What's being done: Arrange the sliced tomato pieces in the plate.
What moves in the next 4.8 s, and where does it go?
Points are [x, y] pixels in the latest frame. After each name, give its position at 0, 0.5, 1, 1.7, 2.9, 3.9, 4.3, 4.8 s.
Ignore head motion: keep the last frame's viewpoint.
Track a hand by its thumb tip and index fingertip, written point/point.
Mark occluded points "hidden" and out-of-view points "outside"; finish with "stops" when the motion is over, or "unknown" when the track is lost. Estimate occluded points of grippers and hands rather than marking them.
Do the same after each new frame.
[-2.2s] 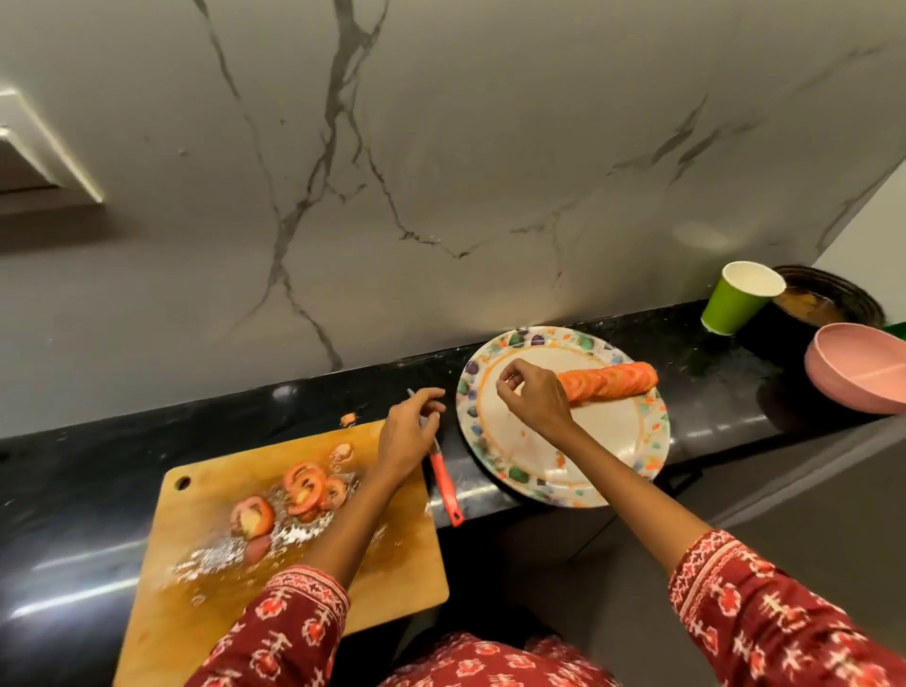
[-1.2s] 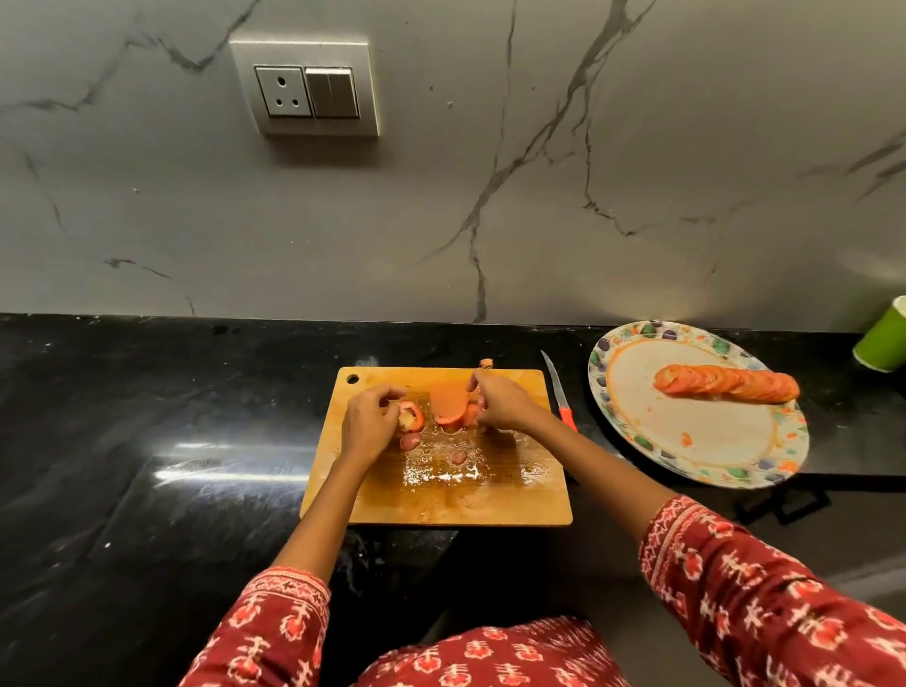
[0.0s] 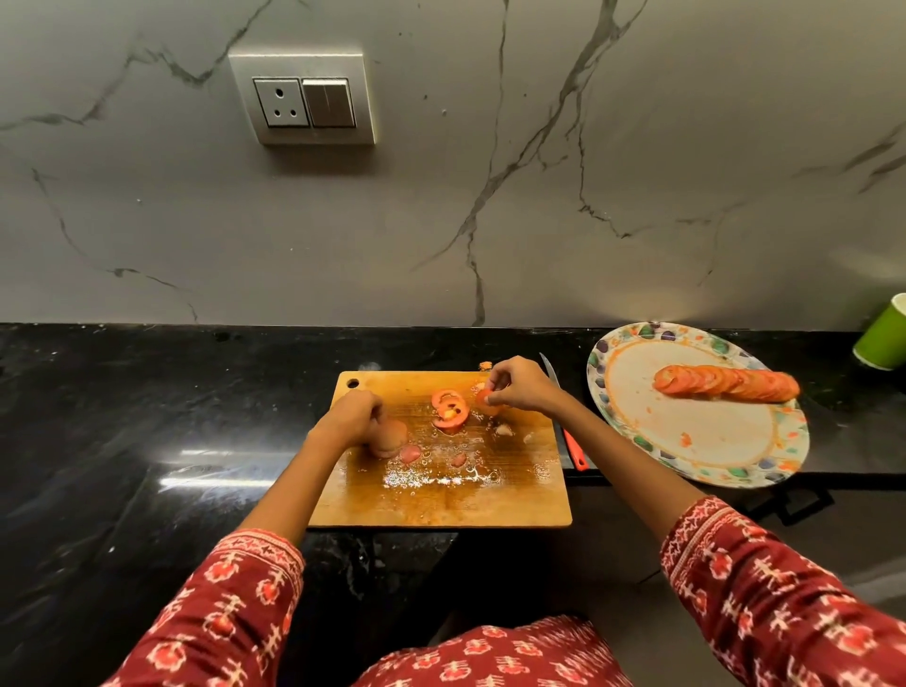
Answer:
round tomato slice with pale core: [388, 435] [461, 399] [597, 391] [637, 384] [652, 380] [657, 380] [661, 380] [673, 381]
thin tomato slice: [484, 397] [529, 396] [671, 390] [664, 382] [673, 379] [683, 379] stops
left hand: [384, 431]/[384, 428] [456, 395]/[457, 389] [586, 387]/[590, 381] [633, 374]/[635, 369] [670, 399]/[661, 348] [672, 396]/[656, 356] [680, 396]/[662, 353] [694, 397]/[675, 350]
right hand: [485, 398]/[487, 394] [531, 396]/[533, 391] [677, 391]/[681, 388] [667, 368]/[670, 368] [675, 390]/[673, 333] [676, 390]/[681, 332] [688, 390]/[692, 333] [695, 394]/[699, 335]

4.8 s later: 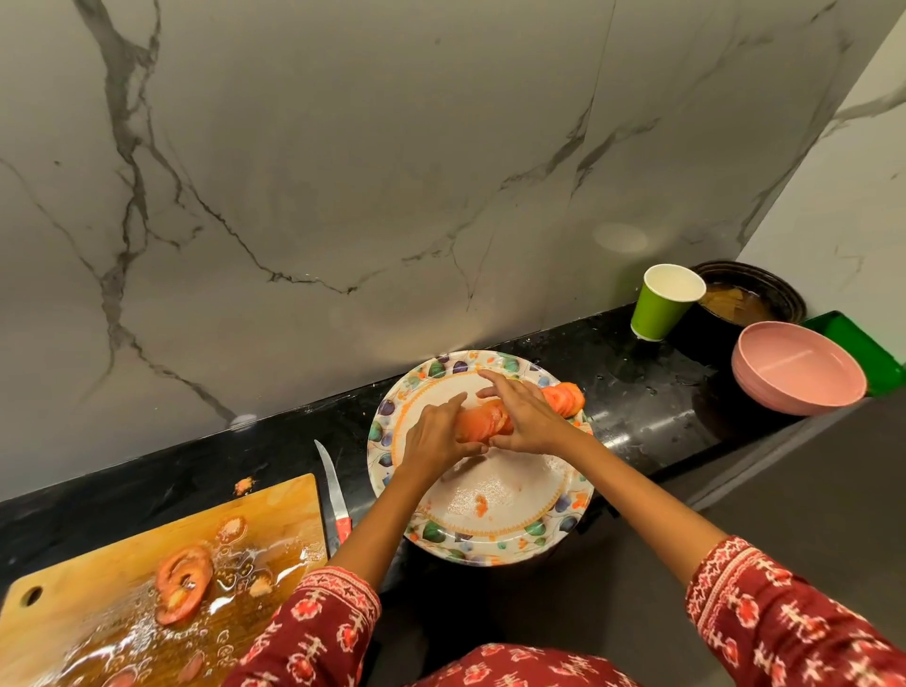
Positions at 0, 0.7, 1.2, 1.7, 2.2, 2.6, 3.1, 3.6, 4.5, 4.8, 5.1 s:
curved tomato strip: [185, 601] [185, 601] [185, 601] [185, 601] [185, 601] [185, 601] [185, 601] [151, 603] [117, 644] [101, 633] [133, 579]
tomato ring slice: [181, 568] [181, 568] [181, 568] [181, 568] [181, 568] [181, 568] [187, 566] [161, 582] [190, 576] [168, 567] [188, 550]
left hand: [487, 444]/[463, 389] [489, 443]/[465, 390] [495, 438]/[475, 384] [416, 442]/[401, 406] [265, 520]/[266, 492] [69, 614]/[80, 581] [76, 638]/[78, 603] [111, 625]/[105, 585] [78, 641]/[92, 635] [70, 635]/[84, 627] [102, 590]/[112, 578]
right hand: [487, 441]/[477, 370] [487, 439]/[478, 371] [501, 430]/[491, 364] [474, 404]/[461, 371] [337, 479]/[317, 460] [214, 536]/[203, 502] [185, 589]/[202, 561] [151, 587]/[148, 576] [194, 576]/[185, 565] [166, 567]/[167, 563] [182, 542]/[185, 548]

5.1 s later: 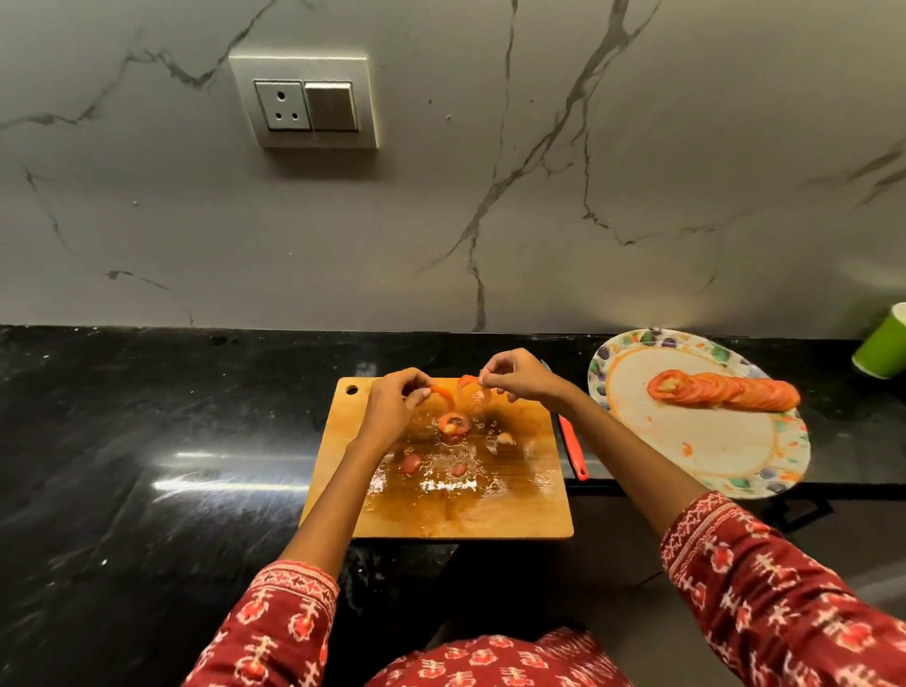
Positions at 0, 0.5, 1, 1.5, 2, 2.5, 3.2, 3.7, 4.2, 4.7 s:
curved tomato strip: [440, 392] [566, 393] [629, 385] [645, 382] [654, 385] [645, 382] stops
tomato ring slice: [473, 390] [606, 386] [665, 384] stops
left hand: [426, 390]/[431, 385] [547, 387]/[553, 386] [609, 376]/[614, 376] [631, 374]/[636, 375] [649, 373]/[655, 368] [615, 359]/[623, 351] [411, 406]/[420, 397] [412, 453]/[414, 438] [413, 456]/[417, 448] [407, 469]/[414, 456]
right hand: [479, 379]/[482, 383] [622, 388]/[624, 391] [683, 372]/[684, 379] [687, 366]/[688, 372] [701, 352]/[702, 363] [668, 348]/[671, 358] [471, 401]/[472, 393] [460, 421]/[457, 409] [458, 424]/[455, 411] [464, 401]/[463, 398]

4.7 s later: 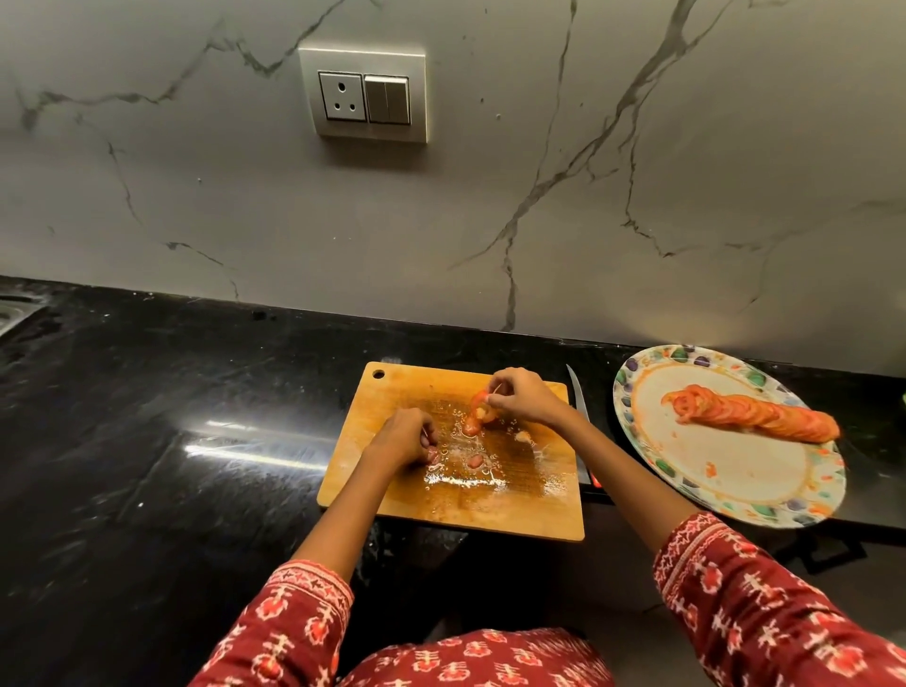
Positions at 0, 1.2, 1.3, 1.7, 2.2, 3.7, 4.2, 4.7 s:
round seeded tomato slice: [483, 408] [681, 403] stops
small tomato end slice: [430, 453] [610, 407] [618, 404] [650, 404] [686, 397] [673, 400] stops
small tomato piece: [470, 426] [470, 426] [470, 426] [470, 426] [470, 426] [470, 425] [492, 416] [476, 398]
left hand: [424, 455]/[431, 444] [600, 410]/[607, 405] [610, 407]/[615, 402] [635, 404]/[646, 402] [672, 393]/[684, 386] [422, 414]/[430, 401] [444, 407]/[448, 394] [470, 401]/[471, 397]
right hand: [485, 395]/[485, 393] [692, 393]/[694, 402] [689, 392]/[691, 402] [711, 379]/[715, 387] [744, 371]/[743, 377] [471, 415]/[469, 402] [490, 411]/[490, 404] [493, 374]/[494, 371]

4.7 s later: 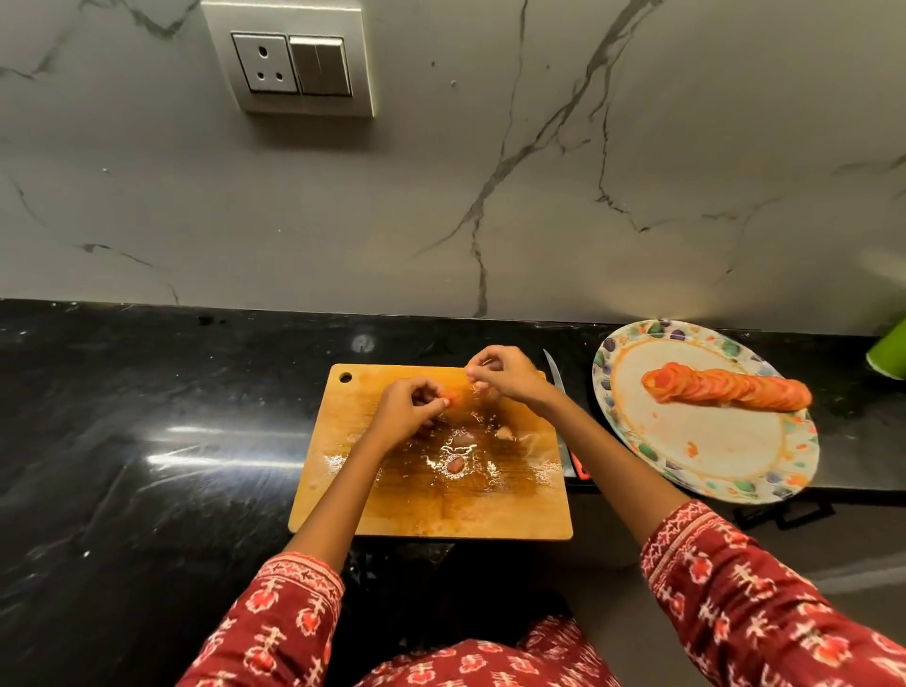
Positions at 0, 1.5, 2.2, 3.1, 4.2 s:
small tomato piece: [452, 398] [525, 380] [629, 380] [652, 382] [652, 382]
left hand: [446, 401]/[446, 397] [522, 382]/[522, 380] [622, 377]/[625, 376] [585, 355]/[588, 346] [417, 405]/[420, 394]
right hand: [468, 370]/[469, 367] [579, 386]/[578, 382] [657, 372]/[659, 366] [632, 345]/[632, 345] [468, 388]/[466, 376]

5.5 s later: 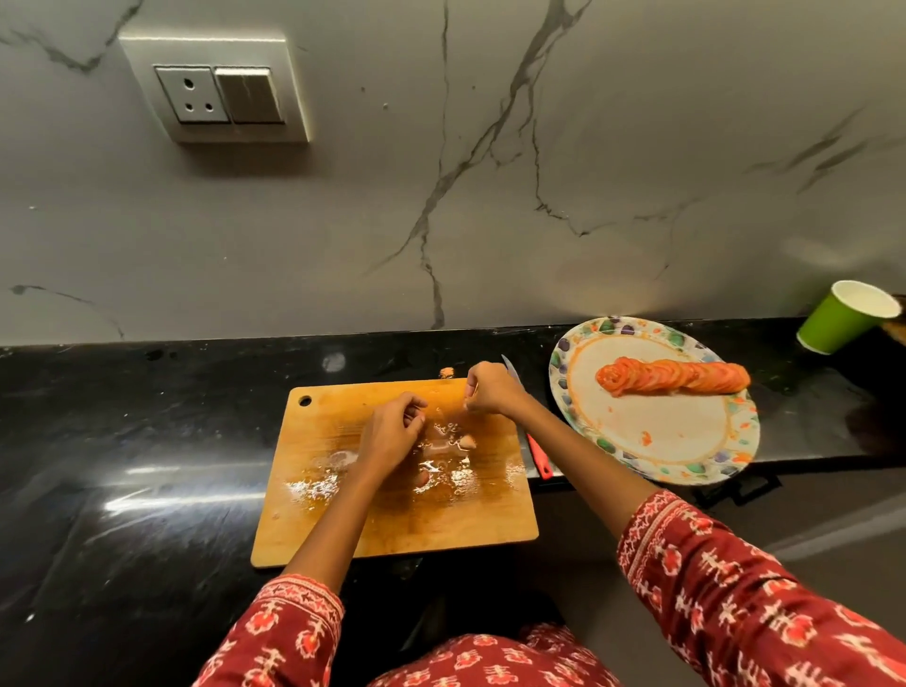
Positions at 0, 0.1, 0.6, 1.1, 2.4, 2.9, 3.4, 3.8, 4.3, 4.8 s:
pale tomato scrap: [469, 398] [495, 391] hidden hidden hidden hidden hidden hidden hidden hidden
left hand: [423, 413]/[425, 400] [445, 406]/[448, 394] [547, 377]/[550, 370] [609, 385]/[602, 360] [627, 394]/[615, 363] [638, 394]/[619, 352] [639, 383]/[629, 355] [642, 373]/[635, 344] [632, 378]/[628, 359] [628, 376]/[622, 358]
right hand: [466, 401]/[469, 394] [491, 394]/[496, 387] [597, 381]/[599, 373] [635, 364]/[630, 350] [636, 379]/[632, 350] [636, 380]/[630, 350] [638, 378]/[634, 342] [655, 372]/[642, 331] [636, 378]/[632, 333] [628, 375]/[623, 336]

